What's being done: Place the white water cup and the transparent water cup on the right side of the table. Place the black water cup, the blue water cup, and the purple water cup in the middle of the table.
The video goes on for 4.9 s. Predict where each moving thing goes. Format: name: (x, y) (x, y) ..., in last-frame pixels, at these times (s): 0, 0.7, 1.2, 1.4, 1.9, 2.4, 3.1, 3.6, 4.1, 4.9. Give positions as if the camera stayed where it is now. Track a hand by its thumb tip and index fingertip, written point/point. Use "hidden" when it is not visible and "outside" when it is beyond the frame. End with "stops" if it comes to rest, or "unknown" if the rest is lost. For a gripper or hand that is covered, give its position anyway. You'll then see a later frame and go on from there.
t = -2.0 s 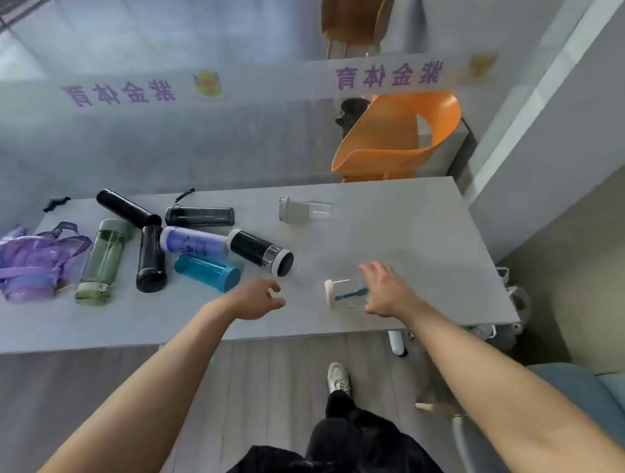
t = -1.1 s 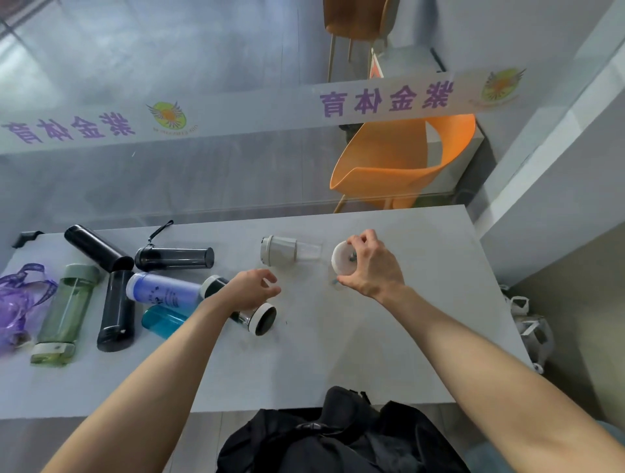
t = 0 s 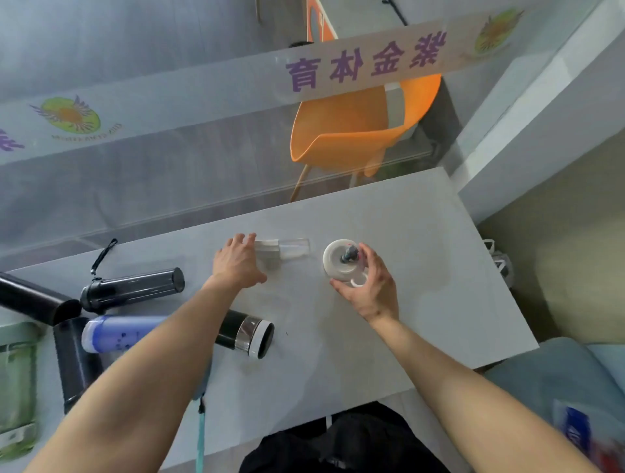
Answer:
clear cup with white lid and straw: (344, 262) (371, 237) stops
transparent cup with gray sleeve: (275, 250) (319, 245) (330, 248) (326, 250) stops
black cup with silver and white bands: (237, 332) (237, 332) (237, 332) (237, 332) (229, 333) (225, 325) (225, 270) (235, 269) stops
blue bottle with wrist strap: (202, 378) (202, 378) (202, 378) (202, 378) (202, 378) (202, 378) (202, 378) (202, 378) (157, 382) (241, 330)
lavender printed cup: (122, 334) (122, 334) (122, 334) (122, 334) (122, 334) (122, 334) (122, 334) (136, 335) (144, 331) (164, 322)
left hand: (265, 280)/(253, 235) (315, 265)/(304, 220) (318, 264)/(333, 224) (308, 271)/(324, 217) (208, 341)/(208, 308) (144, 358)/(153, 325) (140, 347)/(146, 316) (123, 345)/(123, 307) (113, 343)/(120, 311) (155, 347)/(138, 298)
right hand: (330, 282)/(360, 248) (360, 255)/(382, 226) (388, 296)/(394, 276) (384, 304)/(383, 287) (275, 341)/(281, 315) (248, 357)/(259, 323) (209, 277)/(227, 225) (195, 282)/(229, 228) (195, 409)/(205, 363) (235, 334)/(259, 296)

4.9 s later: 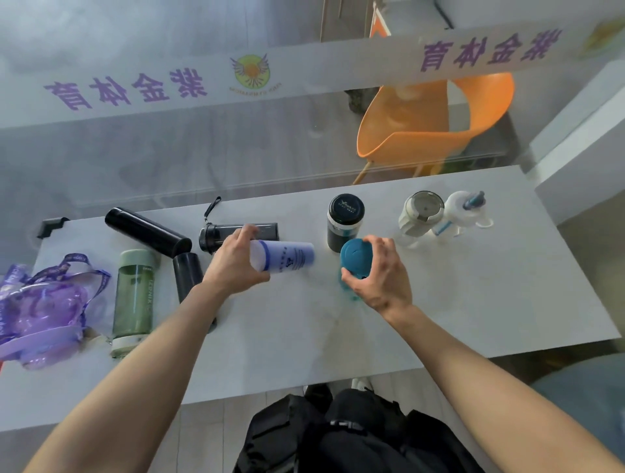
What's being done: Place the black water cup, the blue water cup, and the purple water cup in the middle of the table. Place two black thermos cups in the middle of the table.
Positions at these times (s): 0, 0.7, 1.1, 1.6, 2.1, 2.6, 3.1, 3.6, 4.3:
lavender printed cup: (280, 257) (303, 258) stops
gray bottle with black lid and strap: (239, 235) (239, 235) (239, 235) (240, 237) (228, 225) (232, 215) stops
black thermos with ridged lid: (192, 286) (192, 286) (192, 286) (192, 286) (192, 286) (192, 286) (196, 300) (195, 274) (239, 274)
left hand: (269, 277)/(258, 235) (310, 277)/(295, 226) (237, 275)/(227, 249) (165, 273)/(163, 259) (149, 261)/(160, 246) (178, 271)/(199, 261) (199, 302)/(217, 295) (213, 297)/(203, 275) (224, 310)/(217, 288)
right hand: (343, 272)/(366, 243) (340, 280)/(363, 241) (296, 227)/(308, 203) (216, 252)/(207, 233) (196, 231)/(203, 204) (212, 218)/(233, 190) (212, 228)/(244, 179) (233, 269)/(245, 255) (272, 338)/(281, 320)

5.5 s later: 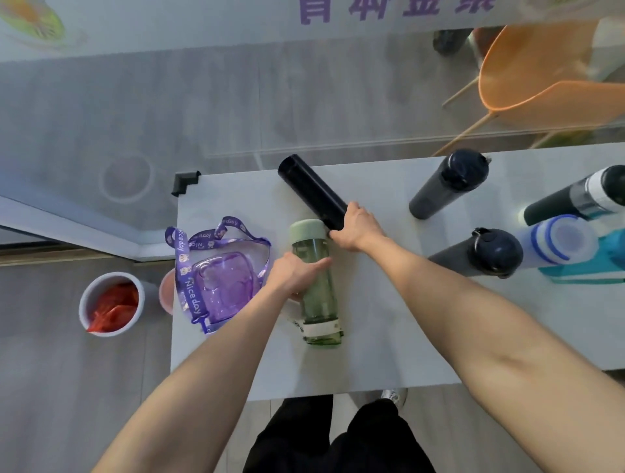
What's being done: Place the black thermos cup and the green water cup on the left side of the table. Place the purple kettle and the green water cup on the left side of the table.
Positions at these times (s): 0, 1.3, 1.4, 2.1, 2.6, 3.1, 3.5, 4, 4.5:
tall smooth black thermos: (314, 192) (413, 223) (411, 221) (403, 220) stops
green translucent bottle: (316, 283) (316, 283) (316, 283) (316, 283) (315, 275) (302, 271) (318, 257) (328, 262) (330, 255)
purple kettle with lanyard: (224, 286) (224, 286) (224, 286) (224, 286) (226, 289) (239, 297) (251, 301) (248, 288) (239, 267)
left hand: (334, 261)/(309, 275) (444, 223)/(422, 186) (443, 222)/(422, 183) (331, 269)/(326, 231) (272, 331)/(264, 305) (250, 352)/(241, 331) (254, 337)/(233, 343) (230, 299)/(218, 304) (192, 247)/(193, 264)
right hand: (332, 232)/(352, 214) (424, 327)/(428, 307) (424, 325)/(428, 305) (361, 329)/(365, 311) (309, 331)/(336, 311) (289, 311)/(328, 282) (320, 288)/(353, 264) (302, 267)/(328, 231) (306, 255)/(337, 222)

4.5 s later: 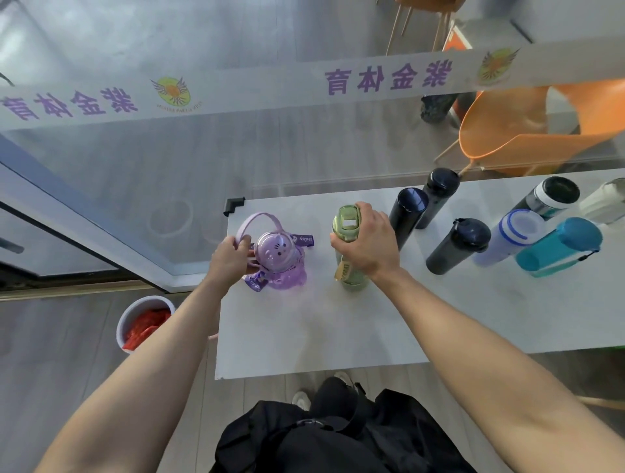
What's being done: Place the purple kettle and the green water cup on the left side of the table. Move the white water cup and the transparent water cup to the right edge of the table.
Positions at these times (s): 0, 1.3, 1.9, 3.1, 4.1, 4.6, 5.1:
transparent cup with gray sleeve: (603, 203) (603, 203) (603, 203) (615, 201) outside outside outside
left hand: (248, 237)/(247, 250) (309, 322)/(304, 299) (476, 327)/(465, 303) outside/(623, 177) outside outside outside
right hand: (333, 234)/(354, 212) (390, 331)/(394, 302) (573, 362)/(571, 328) outside outside outside outside

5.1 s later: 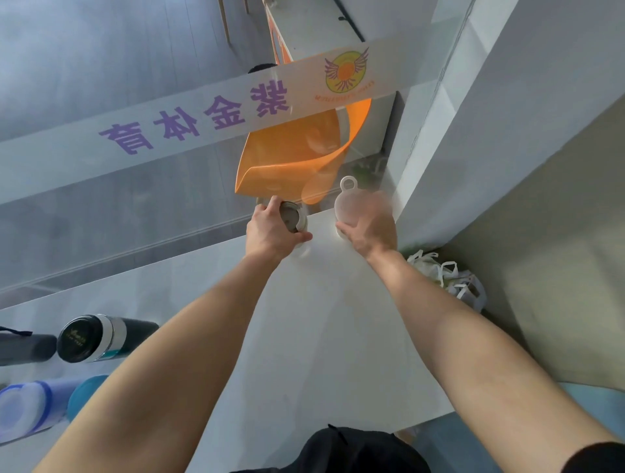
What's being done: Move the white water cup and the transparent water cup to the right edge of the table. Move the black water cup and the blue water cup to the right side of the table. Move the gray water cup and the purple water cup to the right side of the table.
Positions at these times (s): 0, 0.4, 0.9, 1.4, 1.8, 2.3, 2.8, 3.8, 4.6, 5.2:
transparent cup with gray sleeve: (293, 219) (306, 212) (300, 219) (296, 226) stops
black cup with silver and white bands: (105, 337) (105, 337) (105, 337) (105, 337) (105, 337) (105, 335) (141, 294) (180, 258) stops
blue bottle with wrist strap: (85, 395) (85, 395) (85, 395) (85, 395) (85, 395) (102, 397) (214, 284) (233, 244) (237, 247) (237, 247)
lavender printed cup: (32, 408) (32, 408) (32, 408) (32, 408) (32, 408) (32, 408) (32, 408) (32, 408) (32, 408) (87, 320)
left hand: (314, 235)/(285, 204) (330, 229)/(296, 194) (313, 239)/(289, 198) (271, 257)/(255, 222) (118, 311)/(105, 290) (108, 349)/(102, 310) (146, 299)/(140, 275) (184, 269)/(171, 217) outside outside
right hand: (337, 225)/(356, 201) (337, 223)/(360, 196) (341, 290)/(353, 277) (317, 307)/(324, 288) (199, 338)/(207, 315) (86, 436)/(110, 366) (197, 303)/(218, 261) (209, 267)/(245, 220) (2, 451)/(16, 382) (84, 335)/(82, 293)

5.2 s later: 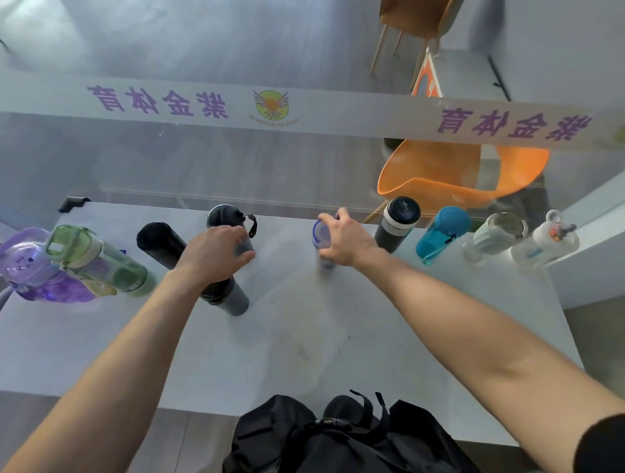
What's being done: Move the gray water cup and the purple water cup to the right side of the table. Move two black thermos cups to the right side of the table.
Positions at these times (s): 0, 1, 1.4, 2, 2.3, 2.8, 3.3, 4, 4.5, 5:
lavender printed cup: (325, 241) (331, 224) (349, 227) (327, 226) (321, 218) (330, 216) (324, 218) stops
gray bottle with black lid and strap: (229, 226) (241, 237) (263, 235) (265, 233) (268, 223) (285, 217) (278, 214) stops
black thermos with ridged lid: (226, 295) (226, 295) (226, 295) (226, 295) (226, 295) (226, 295) (226, 295) (215, 267) (217, 217) (220, 214)
tall smooth black thermos: (162, 245) (162, 245) (162, 245) (162, 245) (162, 245) (162, 245) (162, 245) (186, 246) (189, 213) (185, 212)
left hand: (253, 252)/(244, 240) (241, 243)/(235, 213) (264, 239)/(260, 211) (263, 237)/(264, 211) (264, 227)/(270, 201) (281, 221)/(292, 196) (270, 220)/(268, 186) (168, 245)/(167, 219) (171, 212)/(170, 183) (164, 210)/(167, 182)
right hand: (321, 251)/(323, 220) (324, 234)/(337, 195) (341, 267)/(372, 229) (314, 233)/(328, 204) (306, 225)/(324, 199) (316, 221)/(334, 196) (305, 202)/(323, 190) (210, 279)/(217, 246) (211, 221)/(223, 193) (213, 216)/(226, 189)

